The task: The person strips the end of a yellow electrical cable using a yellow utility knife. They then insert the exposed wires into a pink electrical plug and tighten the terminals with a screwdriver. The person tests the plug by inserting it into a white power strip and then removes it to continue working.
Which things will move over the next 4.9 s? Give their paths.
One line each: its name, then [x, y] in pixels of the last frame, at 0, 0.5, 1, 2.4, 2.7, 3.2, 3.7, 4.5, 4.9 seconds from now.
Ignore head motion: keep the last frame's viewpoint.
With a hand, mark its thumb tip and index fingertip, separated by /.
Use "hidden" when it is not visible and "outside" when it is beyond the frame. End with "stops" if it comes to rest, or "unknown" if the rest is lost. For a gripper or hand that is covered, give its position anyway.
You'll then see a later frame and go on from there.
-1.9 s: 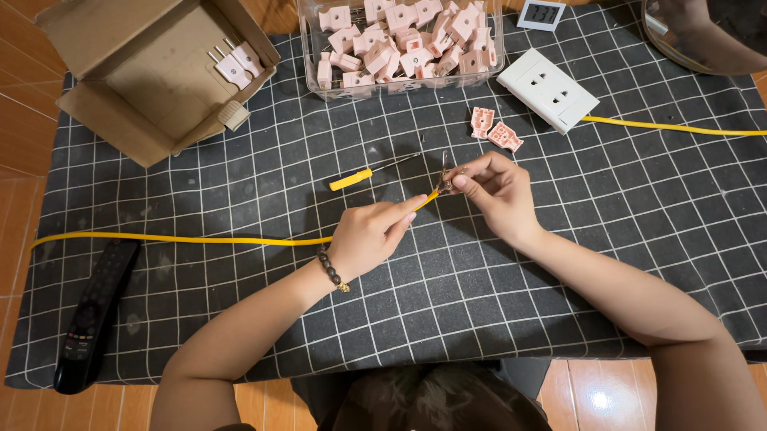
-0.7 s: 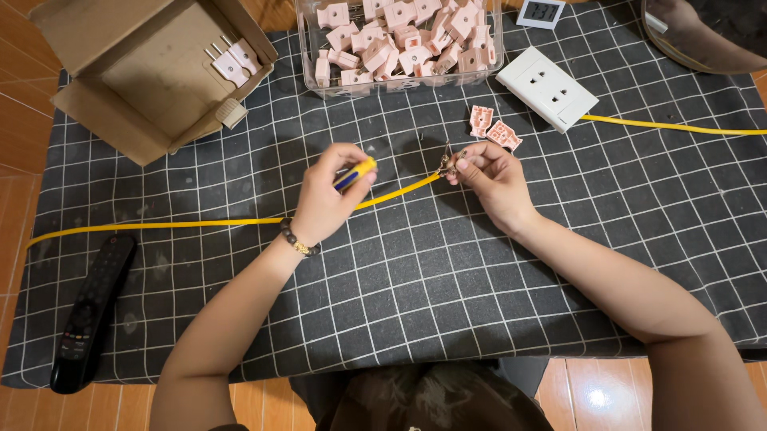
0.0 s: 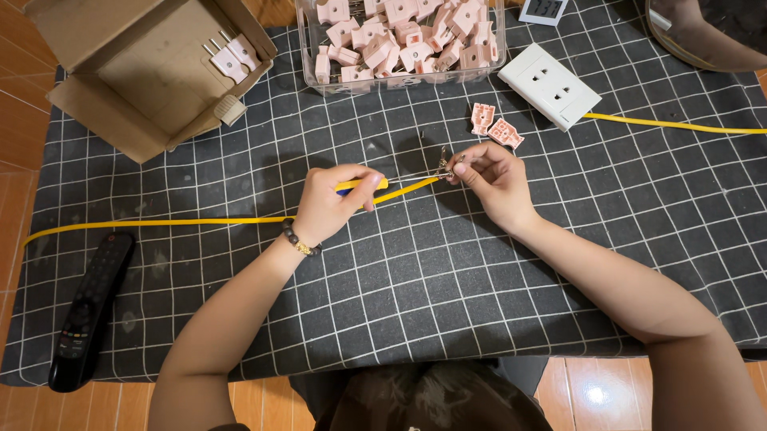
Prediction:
yellow-handled screwdriver: [380, 183] [385, 188] [390, 190] [384, 187] [388, 187] [398, 194] [364, 170] [353, 165] [353, 165]
left hand: [378, 177]/[383, 183] [385, 187]/[390, 182] [391, 198]/[398, 194] [381, 189]/[386, 174] [385, 191]/[396, 180] [387, 199]/[402, 197] [368, 171]/[373, 159] [393, 204]/[411, 189] [390, 207]/[419, 186]
right hand: [456, 166]/[457, 162] [457, 167]/[460, 161] [457, 166]/[459, 162] [455, 170]/[458, 164] [457, 168]/[460, 162] [454, 170]/[455, 165] [457, 164]/[456, 162] [448, 189]/[445, 183] [440, 200]/[440, 180]

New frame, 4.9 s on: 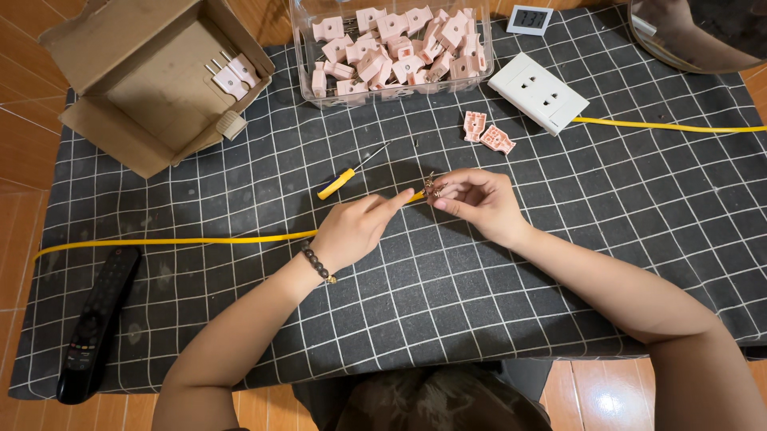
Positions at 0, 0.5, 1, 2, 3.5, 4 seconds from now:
yellow electrical cable: [246, 239] [248, 250] [248, 248] [254, 252] [250, 251] [246, 254]
pink plug shell half: [497, 139] [497, 139] [497, 139] [497, 139] [493, 141] [459, 171]
left hand: [386, 212]/[413, 192] [394, 218]/[414, 193] [394, 220]/[414, 196] [404, 231]/[425, 211] [398, 221]/[412, 192] [399, 219]/[416, 194]
right hand: [434, 205]/[433, 185] [435, 197]/[440, 186] [452, 175]/[440, 168] [442, 192]/[439, 183] [493, 146]/[496, 128] [449, 170]/[444, 164]

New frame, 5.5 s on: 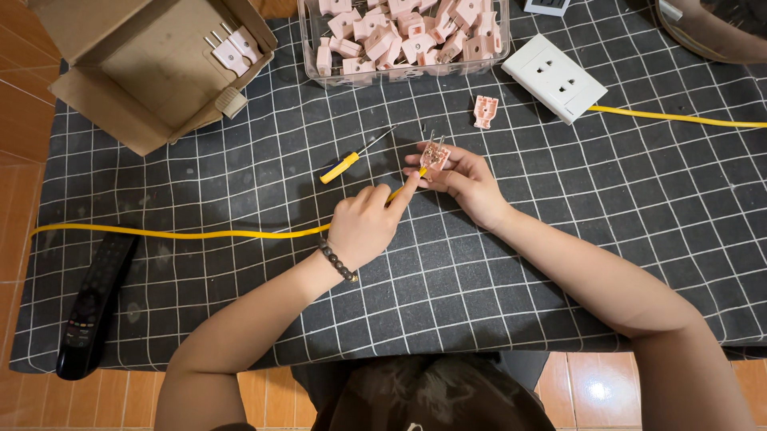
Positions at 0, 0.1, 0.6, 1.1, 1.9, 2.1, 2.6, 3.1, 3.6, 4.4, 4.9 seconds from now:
yellow electrical cable: [252, 235] [252, 235] [253, 236] [254, 237] [247, 239] [245, 241] [243, 245] [241, 256] [242, 254] [244, 250] [244, 247]
pink plug shell half: [434, 158] [434, 159] [431, 159] [435, 163] [427, 180] [426, 186] [423, 261] [407, 268] [416, 243] [426, 185] [430, 189]
left hand: [389, 196]/[416, 176] [390, 197]/[416, 179] [391, 197]/[415, 180] [394, 201]/[417, 186] [421, 201]/[427, 192] [423, 204]/[426, 197] [405, 185]/[426, 178] [421, 212]/[440, 223] [416, 202]/[439, 190] [419, 202]/[422, 176] [424, 210]/[420, 188]
right hand: [431, 173]/[416, 144] [430, 174]/[415, 145] [423, 169]/[415, 146] [426, 161]/[415, 152] [425, 178]/[409, 161] [420, 189]/[406, 169] [404, 254]/[394, 235] [395, 263]/[389, 249] [401, 250]/[393, 230] [427, 178]/[414, 186] [423, 190]/[413, 186]

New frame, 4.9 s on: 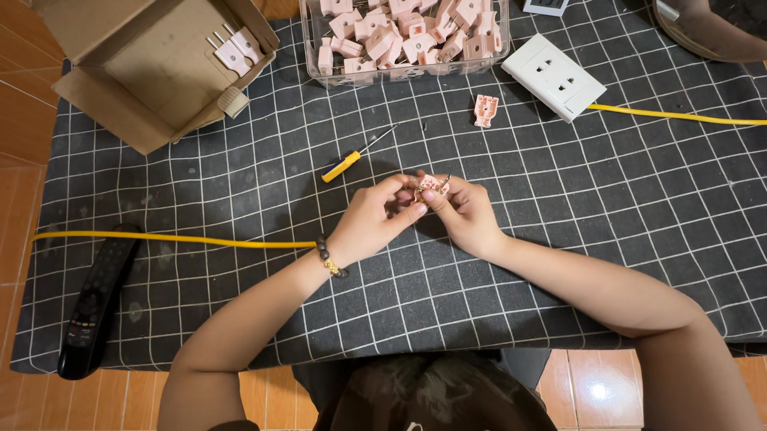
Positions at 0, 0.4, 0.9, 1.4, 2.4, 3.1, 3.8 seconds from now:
yellow electrical cable: [246, 244] [246, 249] [243, 251] [238, 263] [240, 263] [236, 265] [251, 238]
pink plug shell half: [430, 187] [425, 191] [421, 201] [417, 211] [414, 223] [414, 233] [436, 169]
left hand: [424, 208]/[420, 186] [412, 189]/[420, 179] [414, 192]/[417, 188] [407, 181]/[415, 185] [410, 199]/[418, 206] [411, 207]/[417, 216] [420, 191]/[424, 205]
right hand: [423, 188]/[414, 184] [419, 194]/[410, 193] [408, 205]/[402, 201] [402, 211]/[394, 222] [404, 223]/[395, 240] [397, 241]/[398, 252] [431, 160]/[417, 161]

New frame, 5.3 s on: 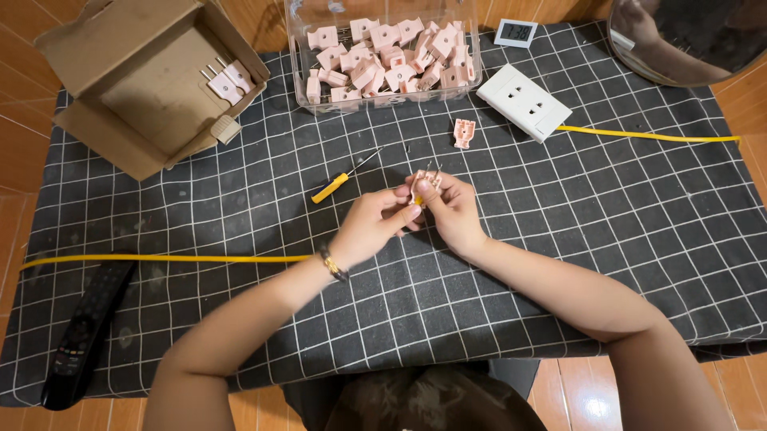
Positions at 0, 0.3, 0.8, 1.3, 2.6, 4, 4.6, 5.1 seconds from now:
yellow electrical cable: [240, 259] [218, 252] [234, 269] [212, 269] [241, 264] [243, 265] [244, 264] [221, 274]
pink plug shell half: [424, 187] [427, 177] [409, 195] [409, 197] [415, 198] [415, 196] [406, 217] [392, 240]
pink plug shell half: [464, 133] [464, 133] [467, 134] [420, 145] [410, 191] [414, 191] [406, 212] [392, 236]
left hand: [421, 206]/[420, 200] [417, 131]/[415, 142] [472, 156]/[486, 126] [435, 162]/[424, 137] [405, 212]/[414, 194] [408, 212]/[415, 194] [411, 219]/[418, 191] [414, 157]/[417, 154]
right hand: [421, 175]/[410, 178] [423, 166]/[410, 171] [398, 190]/[388, 194] [400, 194]/[390, 199] [404, 186]/[399, 189] [398, 204]/[395, 193] [395, 225]/[395, 219] [384, 252]/[374, 233]

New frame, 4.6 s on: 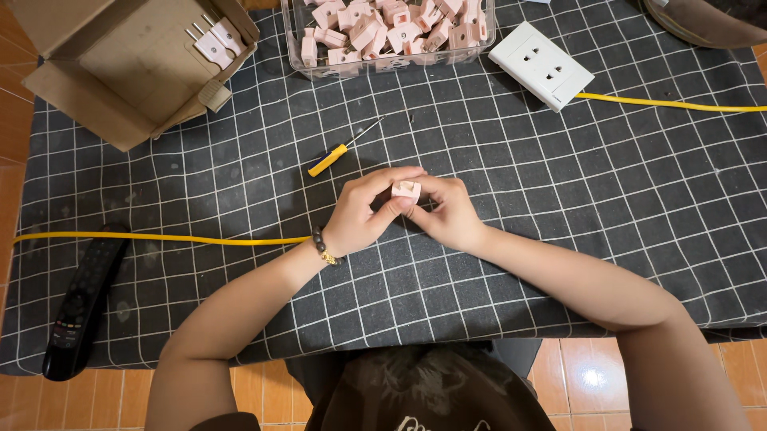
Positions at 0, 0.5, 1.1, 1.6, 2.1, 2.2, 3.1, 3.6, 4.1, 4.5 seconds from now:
yellow electrical cable: [234, 242] [208, 252] [203, 250] [233, 243] [231, 242] [229, 241] [239, 223] [247, 215] stops
pink plug shell half: [406, 193] [392, 218] [388, 257] [408, 178] [405, 177] [406, 176] [442, 133] stops
pink plug shell half: [406, 188] [392, 213] [388, 261] [408, 175] [405, 173] [406, 173] [443, 129] stops
small dark screw: [411, 117] hidden hidden [404, 180] [402, 180] [403, 180] [440, 136] [443, 137] [438, 137] [435, 139]
left hand: [411, 195]/[421, 165] [417, 127]/[420, 125] [396, 98]/[404, 98] [390, 172]/[399, 169] [397, 180]/[392, 161] [398, 182]/[388, 151] [337, 151]/[345, 141] [373, 173]/[377, 159] [375, 174]/[374, 165] [380, 177]/[372, 166]
right hand: [396, 202]/[395, 195] [382, 230]/[372, 210] [397, 258]/[374, 245] [387, 188]/[386, 173] [389, 188]/[386, 163] [391, 190]/[388, 160] [429, 145]/[424, 119] stops

